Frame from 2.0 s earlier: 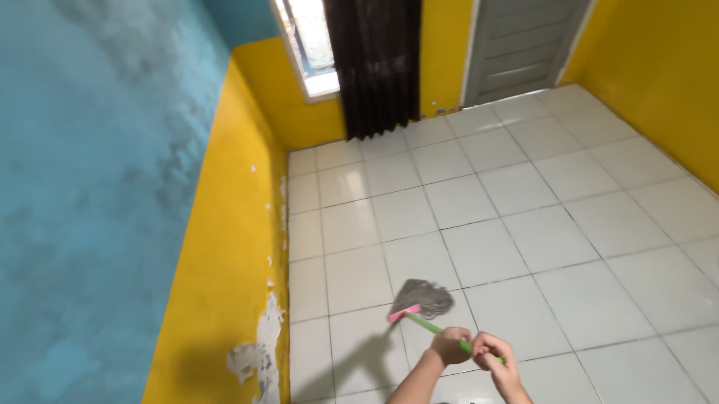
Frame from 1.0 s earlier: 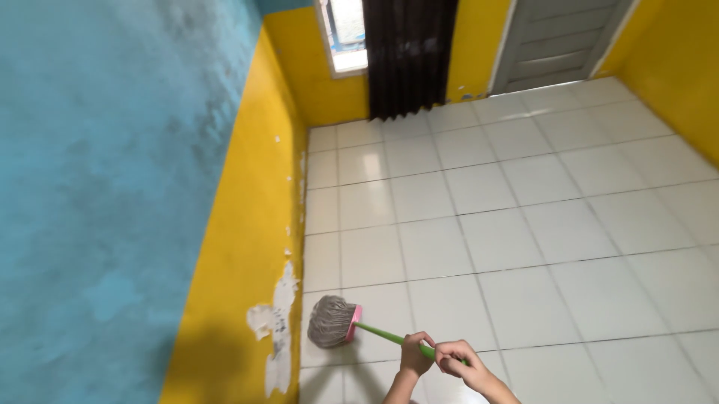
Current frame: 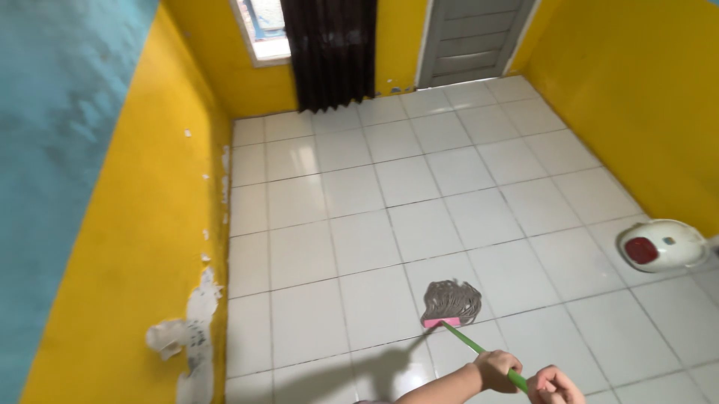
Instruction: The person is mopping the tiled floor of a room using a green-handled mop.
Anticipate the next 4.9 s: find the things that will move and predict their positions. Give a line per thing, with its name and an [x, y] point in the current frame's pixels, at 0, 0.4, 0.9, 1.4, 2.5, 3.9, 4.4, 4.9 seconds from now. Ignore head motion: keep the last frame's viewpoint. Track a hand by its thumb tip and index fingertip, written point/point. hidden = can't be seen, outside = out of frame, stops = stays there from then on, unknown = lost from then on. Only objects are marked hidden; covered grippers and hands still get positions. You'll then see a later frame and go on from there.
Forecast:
green-handled string mop: [464, 339] [351, 359] outside outside outside outside outside outside
left hand: [519, 389]/[511, 384] [413, 379]/[405, 382] outside outside outside outside outside outside
right hand: [542, 384]/[539, 384] [427, 389]/[424, 396] outside outside outside outside outside outside

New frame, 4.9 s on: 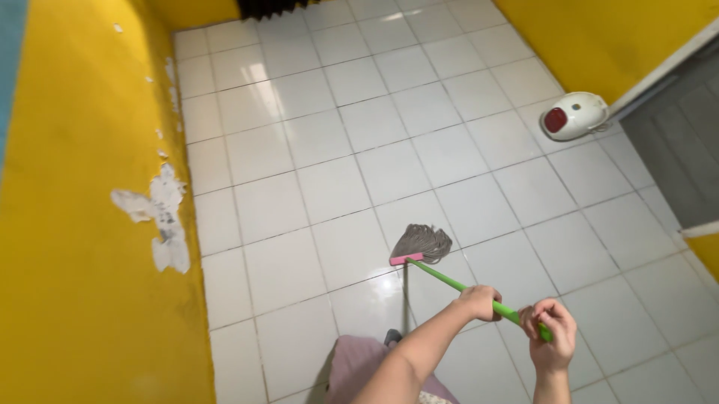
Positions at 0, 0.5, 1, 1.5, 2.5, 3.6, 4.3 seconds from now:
green-handled string mop: [438, 275] [280, 349] outside [337, 403] outside outside outside
left hand: [499, 318]/[497, 312] [350, 346]/[347, 345] outside [408, 402]/[406, 399] outside outside outside
right hand: [543, 315]/[535, 315] [348, 363]/[346, 366] outside outside outside outside outside

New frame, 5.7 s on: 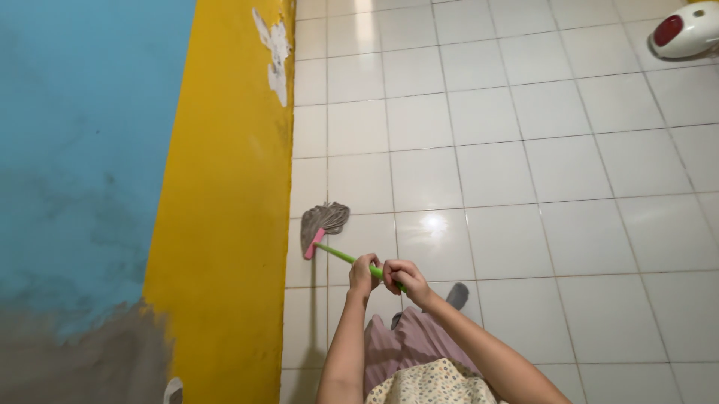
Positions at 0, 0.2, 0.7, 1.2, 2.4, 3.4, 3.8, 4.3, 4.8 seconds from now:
green-handled string mop: [337, 252] [321, 266] [393, 266] [565, 293] [318, 352] [585, 375] [578, 378] [483, 382] outside
left hand: [382, 265]/[377, 266] [373, 278]/[370, 280] [451, 294]/[445, 292] [587, 357]/[589, 348] [376, 362]/[373, 360] outside outside outside outside
right hand: [394, 276]/[393, 283] [389, 290]/[388, 300] [472, 316]/[468, 326] [607, 366]/[596, 371] [396, 402]/outside outside outside outside outside

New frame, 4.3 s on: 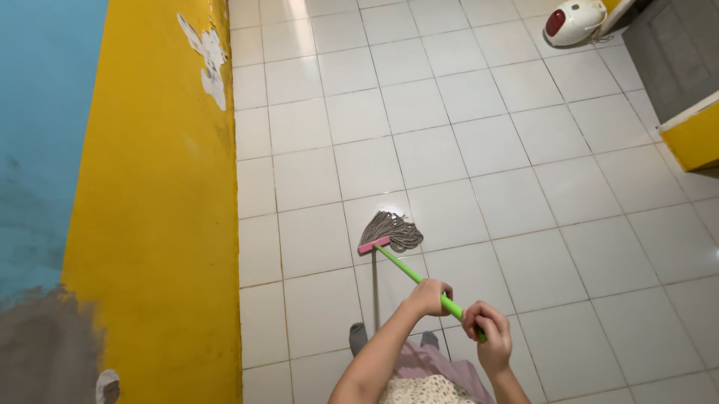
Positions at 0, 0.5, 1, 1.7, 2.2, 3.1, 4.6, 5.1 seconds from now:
green-handled string mop: [400, 265] [422, 277] [403, 224] [451, 286] [444, 248] [438, 254] [483, 334] [426, 364]
left hand: [452, 309]/[449, 302] [471, 323]/[468, 315] [429, 277]/[432, 267] [502, 342]/[490, 341] [471, 303]/[468, 296] [477, 320]/[470, 313] outside outside/[466, 403]
right hand: [481, 318]/[475, 324] [499, 339]/[492, 342] [449, 293]/[443, 295] [519, 372]/[511, 371] [487, 323]/[480, 323] [493, 342]/[489, 344] outside outside

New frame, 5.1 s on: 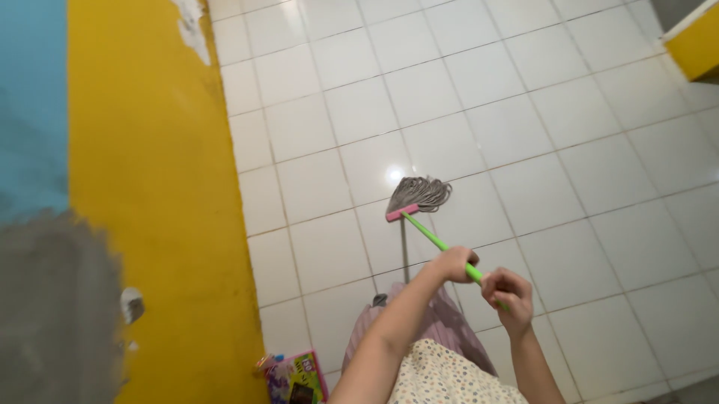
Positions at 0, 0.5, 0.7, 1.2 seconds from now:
green-handled string mop: [428, 235] [296, 284] [278, 300] [408, 266]
left hand: [474, 280]/[466, 272] [350, 285]/[341, 285] [334, 294]/[328, 295] [476, 283]/[470, 276]
right hand: [499, 294]/[493, 290] [355, 302]/[353, 304] [343, 314]/[339, 319] [519, 299]/[516, 307]

